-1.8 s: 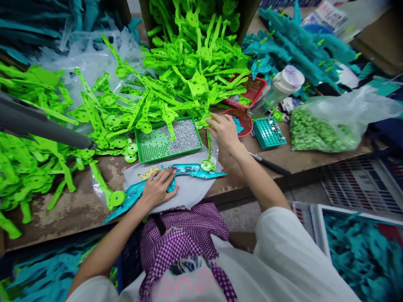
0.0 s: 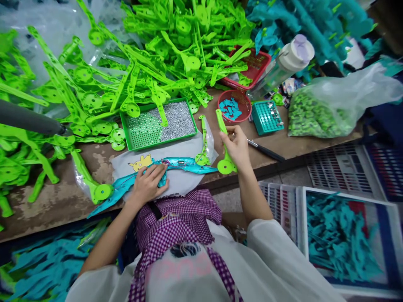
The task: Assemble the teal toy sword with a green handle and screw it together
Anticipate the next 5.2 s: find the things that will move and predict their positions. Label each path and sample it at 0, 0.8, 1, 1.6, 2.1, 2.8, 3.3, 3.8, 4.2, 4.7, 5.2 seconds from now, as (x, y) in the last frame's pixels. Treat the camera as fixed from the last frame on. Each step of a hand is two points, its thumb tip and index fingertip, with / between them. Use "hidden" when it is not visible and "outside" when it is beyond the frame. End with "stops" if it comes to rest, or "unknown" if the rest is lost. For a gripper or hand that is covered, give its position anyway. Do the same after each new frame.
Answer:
green plastic handle piece with round end: (225, 145) (206, 144) stops
left hand: (167, 178)/(171, 165) (167, 177)/(169, 167) (167, 178)/(169, 167) (167, 178)/(169, 167) (166, 178)/(171, 166) (166, 178)/(171, 167) (166, 179)/(170, 167) (173, 177)/(173, 165) (209, 155)/(206, 143) (207, 156)/(205, 145) (205, 157)/(203, 153)
right hand: (219, 131)/(221, 129) (205, 129)/(207, 125) (204, 130)/(207, 125) (204, 129)/(208, 124) (206, 129)/(210, 128) (205, 128)/(207, 128) (205, 128)/(202, 120) (205, 126)/(201, 120) (204, 126)/(200, 119) (204, 124)/(199, 116) (203, 124)/(198, 116)

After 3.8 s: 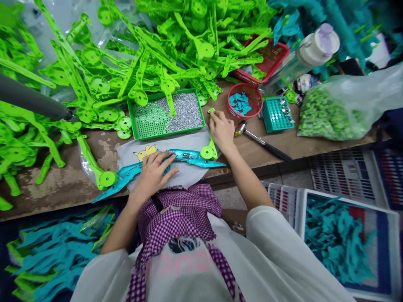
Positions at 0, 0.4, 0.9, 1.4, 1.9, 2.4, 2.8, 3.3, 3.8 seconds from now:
green plastic handle piece with round end: (212, 138) (212, 134) (212, 136) (212, 137) (212, 145) (211, 123) stops
grey electric screwdriver: (28, 99) (28, 99) (28, 99) (28, 99) (28, 99) (33, 62) (160, 68) (158, 73) (171, 52)
left hand: (178, 168)/(178, 156) (214, 148)/(213, 136) (212, 149)/(211, 138) (210, 150)/(209, 146) (210, 150)/(208, 149) (205, 150)/(206, 143) (207, 151)/(206, 146) (206, 152)/(207, 144) (209, 152)/(206, 147)
right hand: (213, 119)/(209, 112) (213, 118)/(208, 111) (212, 116)/(207, 108) (211, 117)/(207, 108) (170, 86)/(156, 72) (52, 110)/(45, 92) (134, 83)/(132, 86) (140, 81)/(138, 94) (145, 72)/(132, 74)

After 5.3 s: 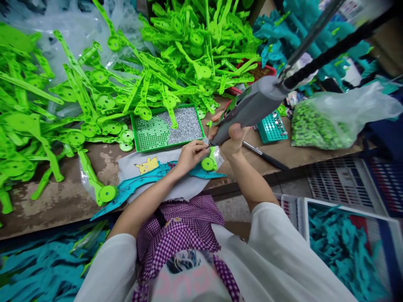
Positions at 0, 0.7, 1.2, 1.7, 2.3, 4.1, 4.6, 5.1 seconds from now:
green plastic handle piece with round end: (211, 156) (213, 146) (213, 145) (210, 138) (207, 135) (213, 148) stops
grey electric screwdriver: (250, 107) (237, 83) (234, 84) (184, 94) (176, 91) (281, 72) (264, 114) (258, 113)
left hand: (209, 152)/(210, 147) (211, 160)/(212, 153) (211, 162)/(213, 154) (208, 163)/(206, 161) (207, 161)/(206, 159) (201, 179)/(200, 175) unknown
right hand: (235, 125)/(211, 121) (229, 86)/(216, 91) (225, 88)/(216, 96) (158, 110)/(155, 113) (157, 104)/(156, 105) (261, 97)/(228, 94) (257, 125)/(230, 120) (244, 124)/(228, 122)

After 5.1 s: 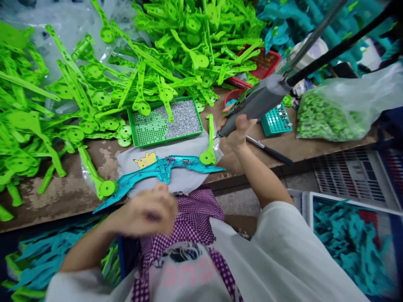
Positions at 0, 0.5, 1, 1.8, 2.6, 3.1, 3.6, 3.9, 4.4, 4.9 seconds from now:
green plastic handle piece with round end: (211, 142) (211, 143) (207, 153) (204, 131) (206, 142) (209, 142) (207, 140) (205, 144) stops
grey electric screwdriver: (256, 103) (247, 105) (218, 59) (166, 89) (215, 118) (255, 142) (250, 144) (238, 114) (170, 74) (145, 88)
left hand: (174, 236)/(172, 235) (205, 157)/(205, 155) (206, 157)/(207, 155) (202, 157)/(202, 154) (205, 156)/(207, 153) (206, 155)/(206, 153) (206, 156)/(206, 155) (205, 158)/(204, 155) (171, 168)/(176, 162) (171, 165)/(173, 165)
right hand: (240, 115)/(225, 114) (233, 115)/(223, 117) (204, 92)/(181, 97) (154, 104)/(154, 110) unknown

